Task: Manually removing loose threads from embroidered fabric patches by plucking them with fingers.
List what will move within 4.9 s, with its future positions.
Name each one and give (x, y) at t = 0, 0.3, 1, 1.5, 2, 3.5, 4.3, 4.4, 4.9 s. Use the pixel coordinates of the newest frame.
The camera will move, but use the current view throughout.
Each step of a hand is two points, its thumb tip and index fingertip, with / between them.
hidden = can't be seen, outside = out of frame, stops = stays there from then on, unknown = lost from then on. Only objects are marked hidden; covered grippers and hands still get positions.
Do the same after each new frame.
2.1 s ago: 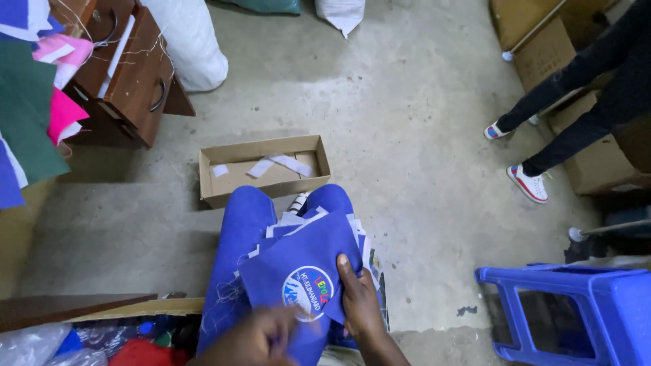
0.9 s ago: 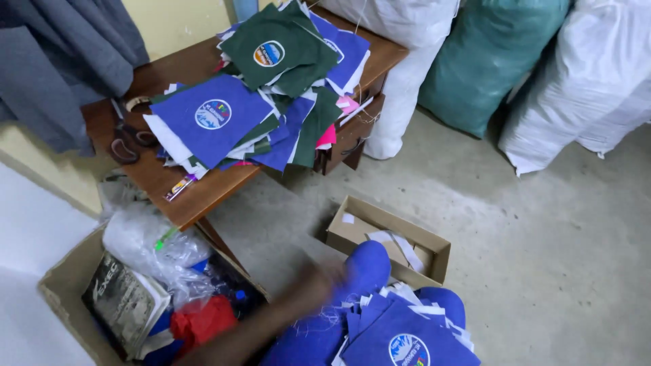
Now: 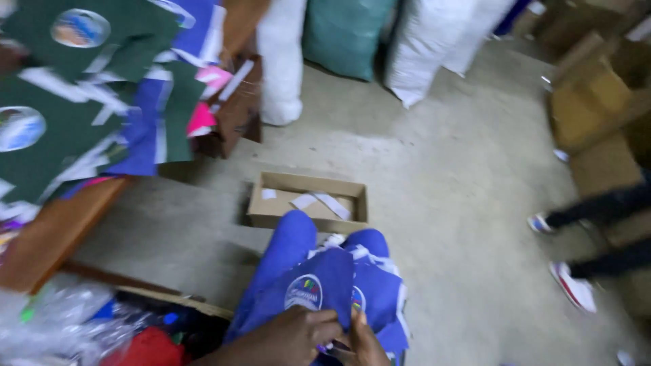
blue fabric patch with round embroidered logo: (304, 292) (341, 297) (360, 298) (351, 298) (349, 303) (347, 320) (348, 344) (348, 342) (350, 336)
small thread snips with purple handle: (325, 348) outside (349, 329) (354, 330) (322, 310) (344, 354) (316, 364) (316, 363) (322, 360)
left hand: (311, 348)/(336, 341) outside (343, 346)/(352, 314) (350, 344)/(353, 315) (332, 328)/(326, 288) (335, 333)/(345, 318) (329, 364)/(326, 357) (315, 360)/(324, 357) (319, 351)/(329, 342)
right hand: (356, 325)/(333, 304) (379, 311)/(359, 301) (384, 315)/(367, 304) (383, 319)/(361, 319) (386, 318)/(360, 312) (356, 328)/(353, 308) (337, 336)/(342, 346) (337, 336)/(341, 346) (338, 332)/(346, 348)

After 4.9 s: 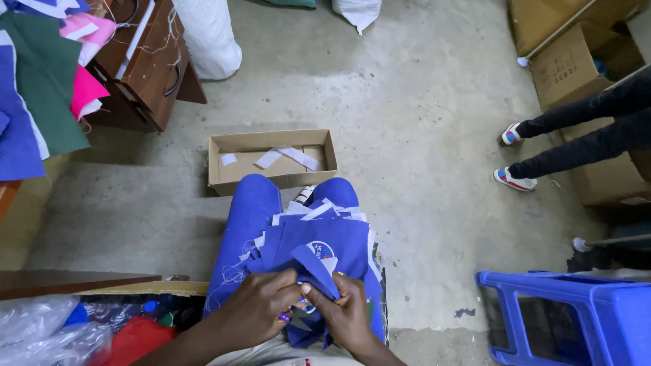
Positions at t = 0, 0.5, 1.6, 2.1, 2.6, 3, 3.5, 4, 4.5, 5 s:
blue fabric patch with round embroidered logo: (311, 293) (314, 282) (318, 290) (318, 291) (317, 292) (318, 288) (315, 280) (325, 280) (329, 278) (331, 279)
small thread snips with purple handle: (292, 318) (262, 303) (285, 298) (288, 294) (293, 290) (290, 293) (293, 284) (278, 283) (293, 291) (294, 291)
left hand: (288, 310)/(297, 300) (283, 303)/(272, 289) (276, 307)/(292, 283) (278, 302)/(291, 280) (283, 299)/(295, 275) (280, 303)/(291, 278) (289, 295)/(290, 271) (284, 297)/(280, 269) (285, 305)/(294, 281) (287, 301)/(292, 278)
right hand: (306, 288)/(316, 302) (343, 272)/(342, 254) (347, 275)/(333, 264) (345, 276)/(335, 269) (345, 280)/(337, 269) (347, 279)/(339, 270) (346, 277)/(321, 275) (361, 273)/(334, 276) (368, 268)/(344, 262) (369, 270)/(346, 264)

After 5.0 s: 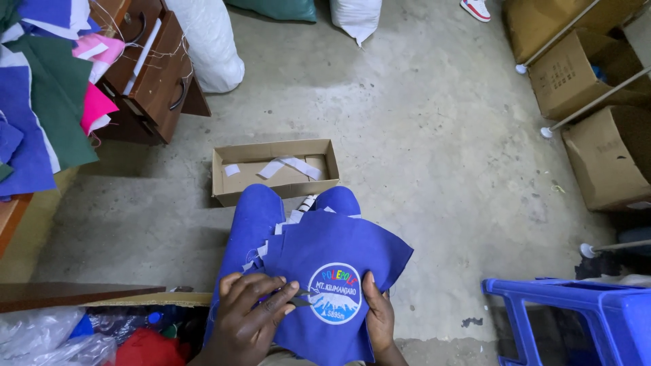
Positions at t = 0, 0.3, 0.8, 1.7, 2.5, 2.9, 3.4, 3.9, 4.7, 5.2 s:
right hand: (372, 277)/(349, 271) (371, 275)/(349, 269) (368, 276)/(342, 274) (370, 279)/(353, 269) (365, 281)/(341, 278) (366, 277)/(339, 278) (366, 278)/(338, 276) (360, 273)/(336, 272) (359, 284)/(340, 282) (359, 285)/(348, 277)

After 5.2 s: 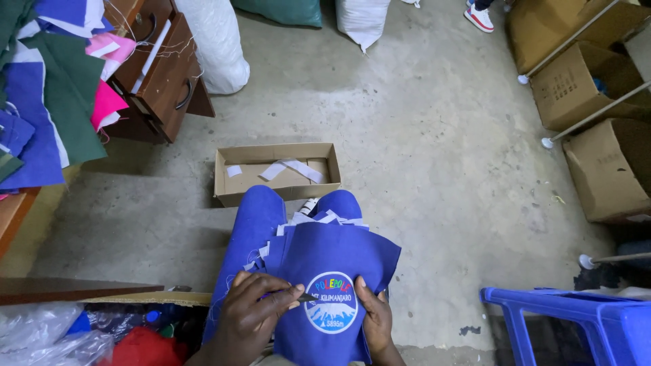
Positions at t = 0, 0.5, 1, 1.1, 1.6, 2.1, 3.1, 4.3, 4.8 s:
blue fabric patch with round embroidered logo: (332, 294) (336, 287) (336, 291) (336, 290) (339, 291) (342, 287) (333, 273) stops
left hand: (293, 306)/(302, 287) (295, 312)/(298, 288) (295, 308)/(293, 290) (295, 307)/(295, 289) (299, 309)/(296, 289) (299, 308)/(296, 287) (268, 278)/(268, 238) (306, 308)/(312, 275) (312, 306)/(312, 277)
right hand: (360, 289)/(349, 282) (369, 291)/(346, 294) (369, 301)/(349, 291) (369, 303)/(351, 290) (376, 301)/(352, 291) (378, 288)/(346, 273) (364, 284)/(344, 275) (367, 295)/(342, 285) (369, 290)/(342, 282)

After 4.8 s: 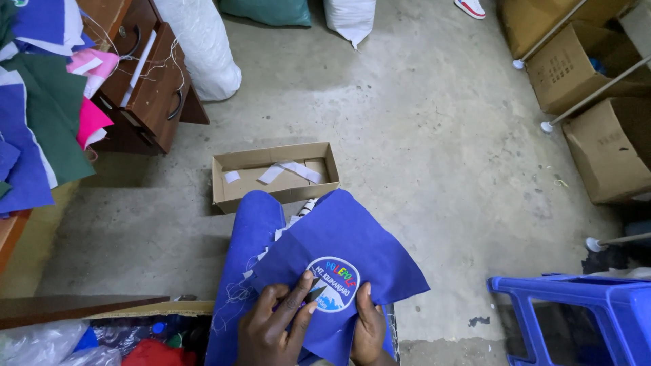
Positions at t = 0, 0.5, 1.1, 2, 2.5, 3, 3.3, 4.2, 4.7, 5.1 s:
blue fabric patch with round embroidered logo: (335, 277) (334, 275) (328, 273) (335, 262) (335, 262) (325, 263) (333, 265) (333, 268) (331, 270) (330, 277)
small thread snips with purple handle: (310, 296) (311, 294) (306, 287) (321, 298) (323, 300) (326, 296) (308, 292) (308, 295) (310, 294) (311, 301)
left hand: (310, 308)/(309, 278) (314, 306)/(309, 277) (306, 298)/(304, 272) (318, 311)/(317, 284) (319, 312)/(320, 286) (320, 314)/(323, 288) (309, 305)/(303, 279) (304, 309)/(304, 284) (306, 309)/(307, 287) (310, 313)/(307, 289)
right hand: (369, 288)/(342, 281) (366, 293)/(336, 287) (363, 282)/(330, 272) (366, 276)/(342, 265) (366, 276)/(349, 259) (354, 273)/(335, 287) (364, 275)/(339, 267) (370, 271)/(341, 264) (367, 269)/(340, 266) (364, 277)/(339, 274)

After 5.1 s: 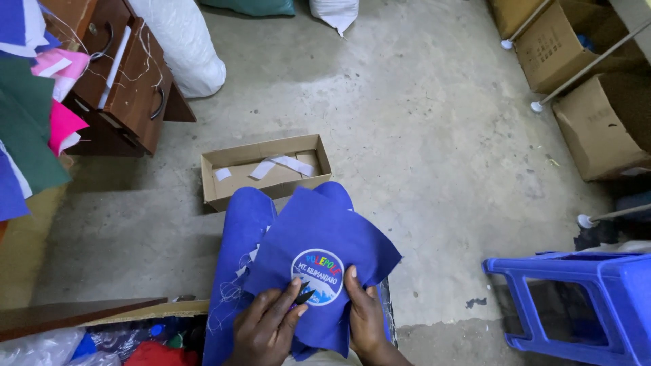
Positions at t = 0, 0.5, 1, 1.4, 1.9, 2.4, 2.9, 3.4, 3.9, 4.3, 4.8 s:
small thread snips with purple handle: (301, 296) (301, 288) (303, 288) (306, 285) (302, 282) (299, 280) (307, 288) (314, 296) (307, 289) (305, 286) (302, 282)
left hand: (301, 307)/(296, 284) (301, 302)/(296, 276) (305, 301)/(297, 273) (305, 300)/(299, 273) (300, 296)/(296, 271) (299, 293)/(290, 270) (303, 285)/(298, 254) (293, 280)/(328, 253) (290, 279)/(310, 241) (315, 314)/(322, 303) (303, 298)/(300, 261)
right hand: (353, 268)/(329, 267) (345, 275)/(323, 278) (337, 283)/(315, 289) (332, 283)/(311, 295) (337, 274)/(319, 266) (339, 275)/(318, 270) (343, 263)/(318, 264) (343, 263)/(323, 256) (341, 265)/(322, 257) (348, 268)/(330, 259) (337, 267)/(325, 260)

